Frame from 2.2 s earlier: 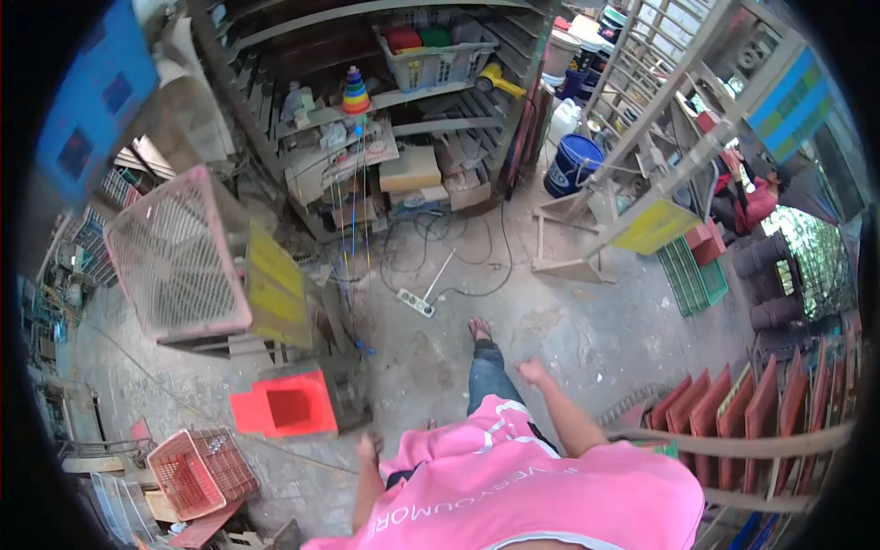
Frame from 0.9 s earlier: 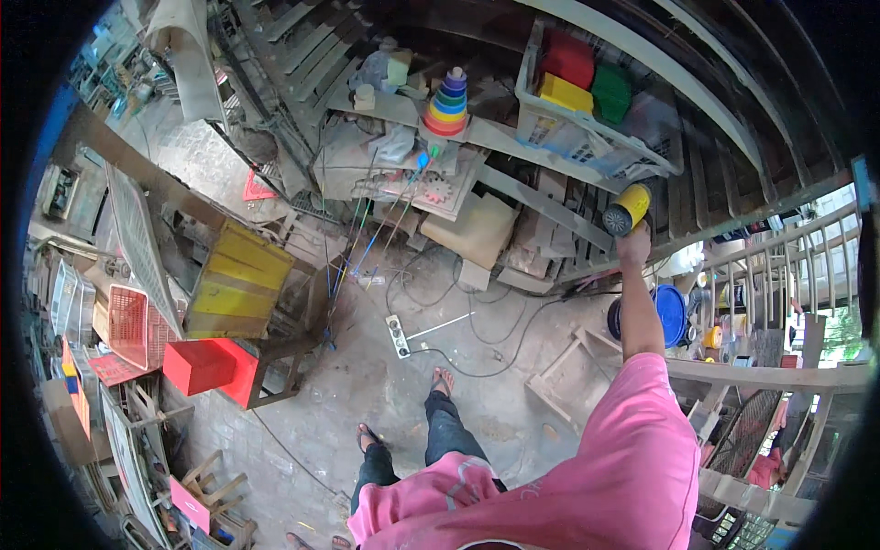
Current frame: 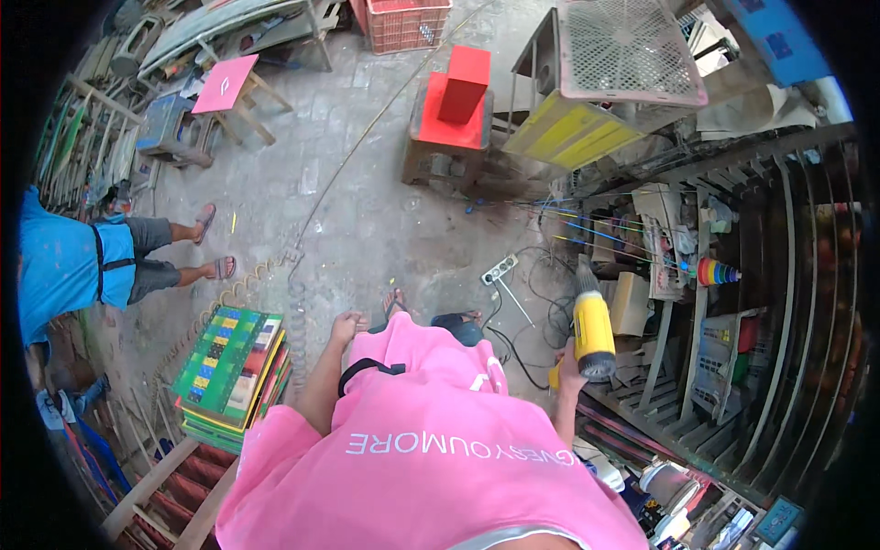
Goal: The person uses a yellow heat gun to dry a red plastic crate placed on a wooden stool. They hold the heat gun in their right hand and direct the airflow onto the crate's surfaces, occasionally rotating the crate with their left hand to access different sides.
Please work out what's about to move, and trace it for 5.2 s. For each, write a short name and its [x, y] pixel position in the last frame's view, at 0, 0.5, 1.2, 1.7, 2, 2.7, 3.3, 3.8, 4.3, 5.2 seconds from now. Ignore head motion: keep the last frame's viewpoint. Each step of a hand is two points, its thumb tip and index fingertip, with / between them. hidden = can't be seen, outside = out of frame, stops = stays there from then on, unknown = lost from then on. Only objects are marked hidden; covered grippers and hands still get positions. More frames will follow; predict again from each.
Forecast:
yellow heat gun: [591, 327] [569, 251] [527, 173] [462, 126] [384, 115] [429, 124] [493, 182] [459, 163] [450, 171] [434, 181]
left hand: [356, 317]/[360, 317] [333, 358]/[338, 360] [361, 282]/[354, 285] [363, 318]/[344, 297] [353, 309]/[333, 297] [389, 251]/[386, 242] [445, 263]/[466, 250] [433, 260]/[446, 250] [433, 259]/[444, 254] [435, 266]/[439, 264]
right hand: [568, 342]/[568, 344] [557, 272]/[559, 274] [522, 238]/[527, 230] [482, 194]/[488, 193] [412, 188]/[418, 188] [451, 162]/[460, 155] [493, 193]/[507, 191] [451, 170]/[459, 169] [448, 179]/[457, 180] [440, 196]/[448, 195]

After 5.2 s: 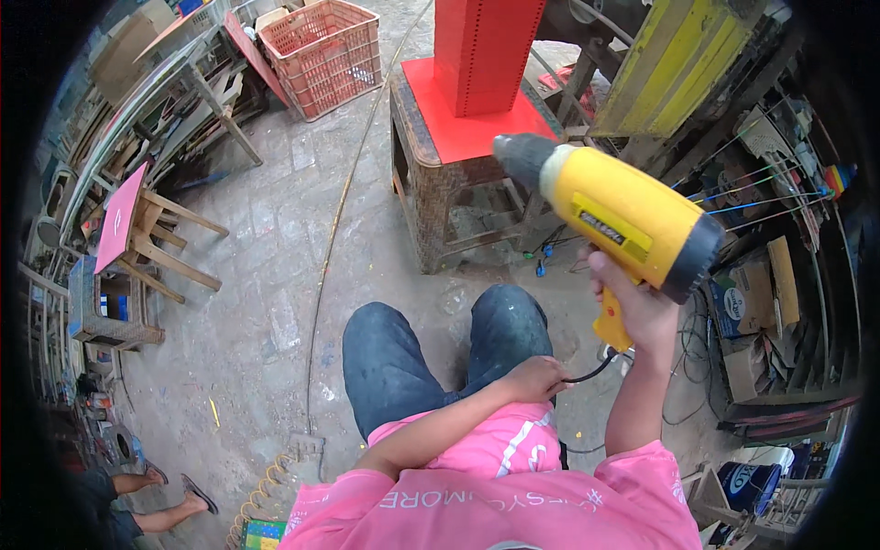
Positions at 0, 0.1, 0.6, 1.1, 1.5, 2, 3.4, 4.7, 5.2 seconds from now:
yellow heat gun: [612, 209] [649, 208] [579, 221] [660, 117] [744, 21] [751, 54] [608, 126] [238, 24] [224, 4]
left hand: [569, 388]/[571, 381] [571, 385]/[573, 378] [574, 384]/[572, 379] [598, 396]/[597, 388] [632, 474]/[633, 451] [633, 498]/[635, 479] [504, 521]/[486, 518] [192, 231]/[233, 205] [179, 209]/[200, 211]
right hand: [596, 255]/[605, 244] [620, 243]/[628, 239] [567, 271]/[577, 243] [648, 171]/[650, 157] [729, 55]/[727, 67] [733, 88]/[735, 105] [585, 207]/[599, 196] [208, 48]/[223, 55] [228, 32]/[223, 50]

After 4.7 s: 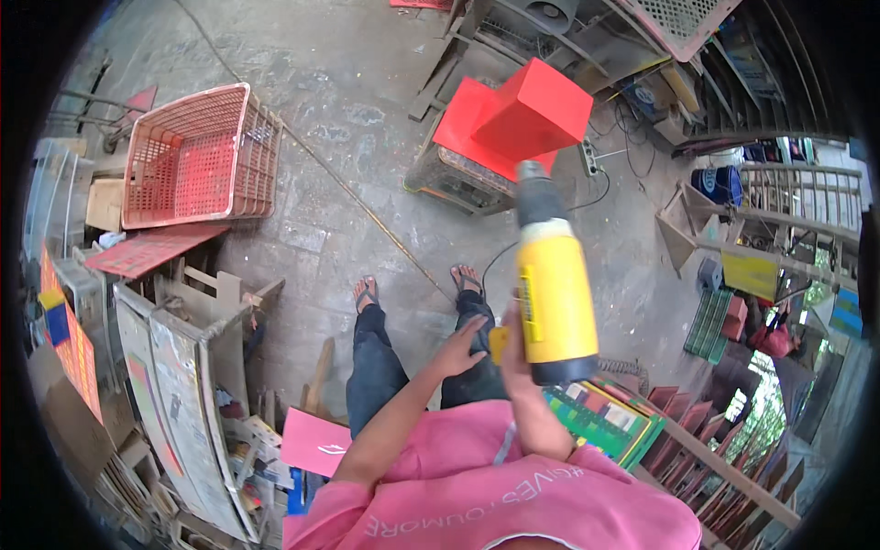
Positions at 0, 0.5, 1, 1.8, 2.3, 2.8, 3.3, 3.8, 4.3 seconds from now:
yellow heat gun: [553, 286] [581, 294] [482, 233] [472, 238] [550, 271] [465, 227] [532, 245] [480, 95] [432, 55]
left hand: [482, 353]/[484, 319] [396, 375]/[395, 356] [375, 375]/[376, 363] [370, 374]/[373, 370] [372, 370]/[373, 365] [370, 360]/[371, 355] [378, 325]/[380, 308] [461, 308]/[468, 292] [446, 275]/[465, 265]
right hand: [506, 311]/[508, 299] [540, 293]/[534, 298] [447, 259]/[460, 252] [450, 255]/[459, 253] [517, 274]/[518, 278] [442, 258]/[452, 254] [488, 261]/[484, 275] [433, 150]/[450, 144] [423, 78]/[438, 76]

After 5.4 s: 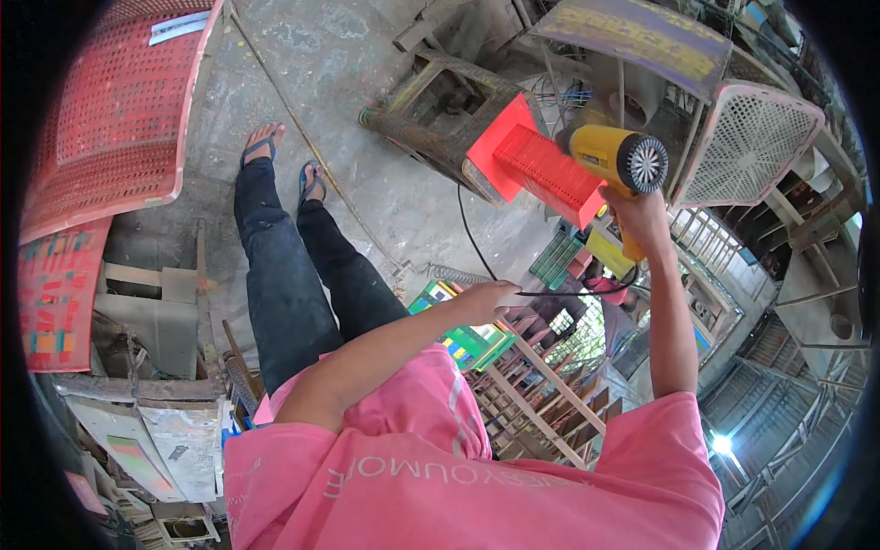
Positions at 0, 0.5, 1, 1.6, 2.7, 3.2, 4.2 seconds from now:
yellow heat gun: [612, 154] [651, 184] [662, 213] [655, 261] [494, 290] [488, 265] [442, 162]
left hand: [506, 311]/[518, 289] [520, 325]/[534, 304] [525, 338]/[550, 315] [494, 340]/[506, 323] [390, 240]/[400, 228] [451, 3]/[437, 14] [543, 118]/[536, 124]
right hand: [606, 194]/[609, 187] [639, 212]/[641, 212] [650, 246]/[652, 247] [630, 287]/[634, 283] [479, 300]/[484, 289] [497, 240]/[495, 243] [421, 210]/[423, 222]

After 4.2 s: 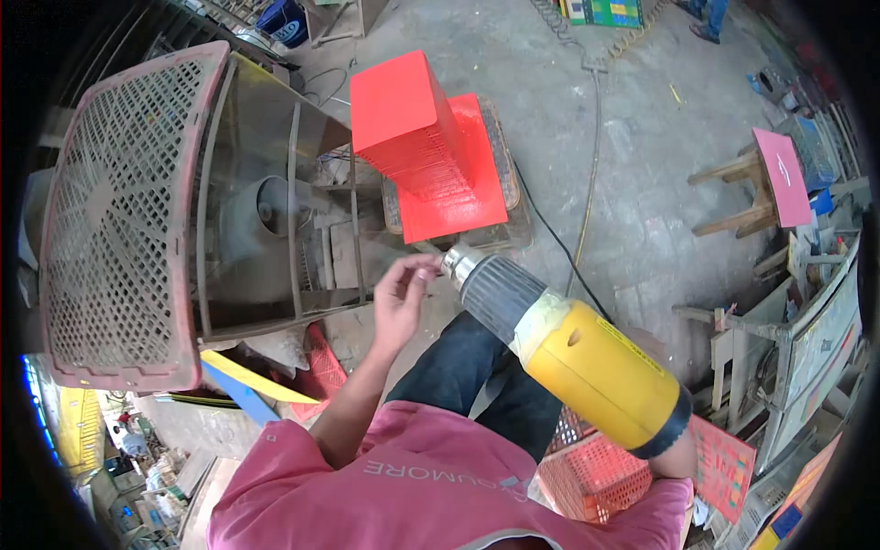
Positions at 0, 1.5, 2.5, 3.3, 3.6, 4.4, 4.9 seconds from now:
yellow heat gun: [577, 357] [598, 329] [607, 268] [686, 218] [682, 223] [603, 245] [556, 298]
left hand: [426, 272]/[433, 261] [374, 222]/[348, 197] [377, 208]/[347, 179] [379, 194]/[348, 167] [378, 191]/[347, 166] [377, 184]/[354, 159] [380, 187]/[356, 163]
right hand: [624, 345]/[630, 321] [631, 336]/[629, 322] [638, 282]/[645, 257] [700, 264]/[717, 236] [672, 270]/[678, 242] [635, 275]/[641, 245] [584, 312]/[583, 291]

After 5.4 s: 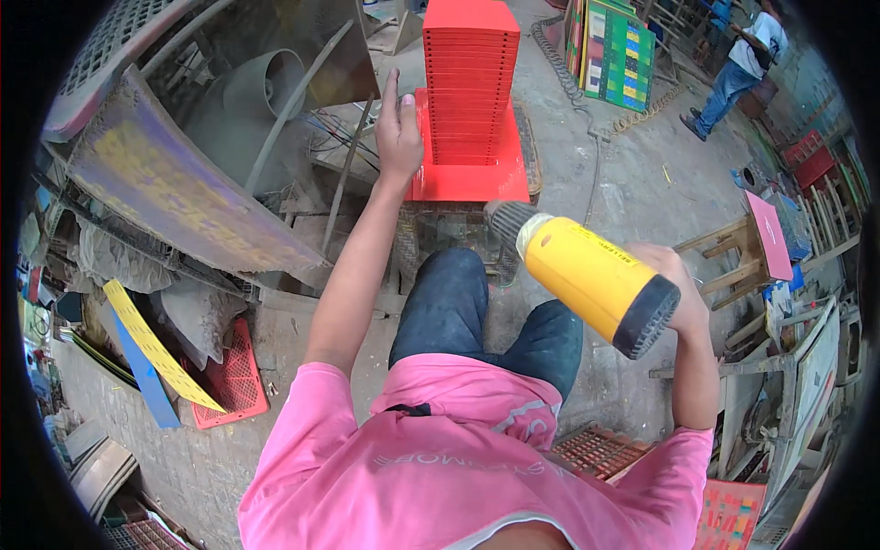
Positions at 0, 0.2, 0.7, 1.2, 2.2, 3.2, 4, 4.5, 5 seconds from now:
yellow heat gun: [584, 272] [610, 205] [664, 195] [657, 184] [659, 175] [648, 187] [633, 162] [608, 120] [613, 140]
left hand: [409, 98]/[394, 73] [409, 96]/[392, 68] [411, 90]/[396, 67] [415, 83]/[403, 57] [413, 82]/[394, 57] [476, 236]/[481, 185] [533, 216]/[542, 229] [532, 169]/[539, 183] [498, 192]/[486, 211]
right hand: [622, 294]/[616, 261] [634, 250]/[632, 224] [687, 244]/[683, 228] [674, 235]/[681, 214] [660, 214]/[661, 199] [657, 215]/[653, 198] [653, 186]/[643, 173] [623, 138]/[616, 140] [636, 156]/[624, 150]

